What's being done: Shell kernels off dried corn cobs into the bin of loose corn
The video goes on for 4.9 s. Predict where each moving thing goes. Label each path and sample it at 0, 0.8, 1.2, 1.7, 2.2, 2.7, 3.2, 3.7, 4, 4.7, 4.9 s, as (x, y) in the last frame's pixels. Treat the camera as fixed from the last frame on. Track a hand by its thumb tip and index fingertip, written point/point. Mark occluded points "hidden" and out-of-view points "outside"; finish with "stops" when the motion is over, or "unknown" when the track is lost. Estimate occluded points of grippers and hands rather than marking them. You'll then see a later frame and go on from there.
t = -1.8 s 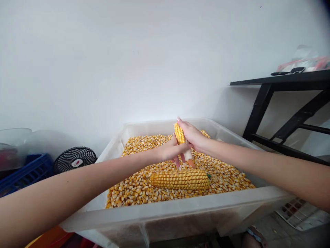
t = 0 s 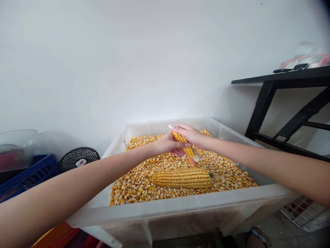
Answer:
left hand: (193, 146)/(188, 147) (192, 147)/(187, 142) (191, 147)/(185, 141) (190, 146)/(188, 149) (190, 146)/(188, 146) (188, 146)/(188, 144) (190, 148)/(188, 147) (187, 152)/(184, 151) (186, 152)/(185, 147) (187, 148)/(186, 144) (187, 145)/(186, 140)
right hand: (173, 126)/(173, 135) (175, 124)/(171, 134) (173, 127)/(169, 135) (176, 126)/(169, 128) (174, 128)/(168, 129) (176, 130)/(167, 128) (174, 128)/(166, 127) (172, 132)/(165, 131) (175, 131)/(165, 128) (172, 130)/(166, 126) (171, 128)/(165, 125)

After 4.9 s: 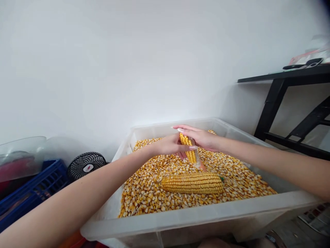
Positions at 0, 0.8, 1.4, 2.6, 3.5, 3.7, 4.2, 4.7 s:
left hand: (198, 150)/(195, 143) (193, 155)/(193, 150) (189, 152)/(189, 154) (195, 155)/(195, 148) (191, 153)/(191, 149) (193, 147)/(190, 141) (196, 141)/(187, 140) (196, 137)/(188, 139)
right hand: (180, 132)/(173, 129) (178, 139)/(171, 133) (179, 138)/(171, 131) (179, 134)/(171, 134) (179, 135)/(170, 133) (181, 127)/(171, 136) (189, 120)/(179, 141) (187, 119)/(181, 138)

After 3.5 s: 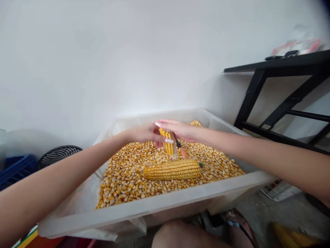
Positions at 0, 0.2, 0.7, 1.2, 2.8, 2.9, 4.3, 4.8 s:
partly shelled corn cob: (168, 142) (169, 135) (170, 132) (170, 132) (157, 129) (158, 130) (158, 133) (158, 135)
left hand: (171, 143)/(173, 139) (174, 136)/(172, 131) (176, 130)/(169, 130) (177, 126)/(169, 129) (169, 124)/(167, 117) (170, 126)/(168, 118) (171, 126)/(171, 122) (171, 130)/(165, 125)
right hand: (159, 125)/(152, 123) (161, 115)/(153, 126) (170, 108)/(160, 131) (168, 107)/(161, 128) (166, 111)/(173, 117) (166, 110)/(173, 117) (166, 111)/(170, 121) (165, 116)/(168, 124)

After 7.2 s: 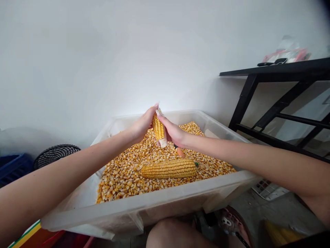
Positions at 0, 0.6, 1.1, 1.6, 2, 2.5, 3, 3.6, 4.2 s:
partly shelled corn cob: (159, 129) (166, 135) (168, 136) (169, 136) (168, 137) (169, 139) (162, 133) (168, 125) (170, 122)
left hand: (158, 108)/(164, 116) (158, 119)/(154, 131) (157, 122)/(153, 134) (159, 119)/(155, 135) (159, 117)/(157, 134) (162, 122)/(159, 135) (157, 119)/(153, 126) (163, 111)/(162, 126) (161, 105)/(158, 122)
right hand: (158, 114)/(149, 124) (157, 122)/(153, 131) (157, 122)/(153, 133) (159, 119)/(156, 132) (157, 121)/(153, 133) (159, 119)/(152, 135) (156, 123)/(153, 132) (166, 111)/(162, 124) (168, 108)/(158, 125)

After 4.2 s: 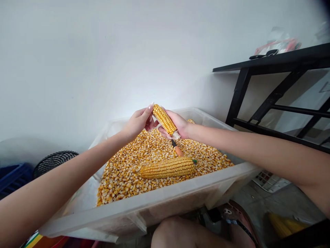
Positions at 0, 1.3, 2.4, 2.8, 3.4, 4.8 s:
partly shelled corn cob: (165, 121) (161, 129) (157, 127) (156, 128) (154, 127) (159, 132)
left hand: (154, 105)/(153, 122) (157, 112)/(155, 125) (151, 112)/(148, 127) (148, 113)/(148, 126) (146, 113)/(147, 126) (157, 139)/(154, 136)
right hand: (162, 107)/(153, 125) (154, 115)/(150, 126) (154, 119)/(153, 125) (152, 124)/(148, 126) (152, 123)/(145, 120) (158, 130)/(154, 131)

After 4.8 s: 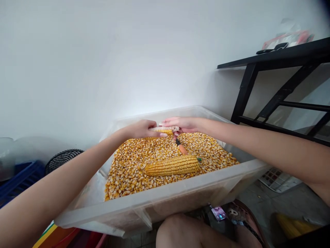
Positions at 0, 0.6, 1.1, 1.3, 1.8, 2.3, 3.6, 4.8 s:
left hand: (161, 137)/(158, 134) (162, 141)/(162, 137) (160, 141)/(160, 135) (158, 143)/(160, 138) (159, 142)/(160, 138) (161, 141)/(164, 137) (162, 140)/(160, 135) (163, 136)/(162, 128)
right hand: (162, 128)/(158, 129) (164, 137)/(162, 134) (162, 139)/(161, 133) (164, 141)/(160, 134) (161, 141)/(165, 137) (161, 138)/(165, 136) (160, 132)/(166, 134) (159, 123)/(166, 134)

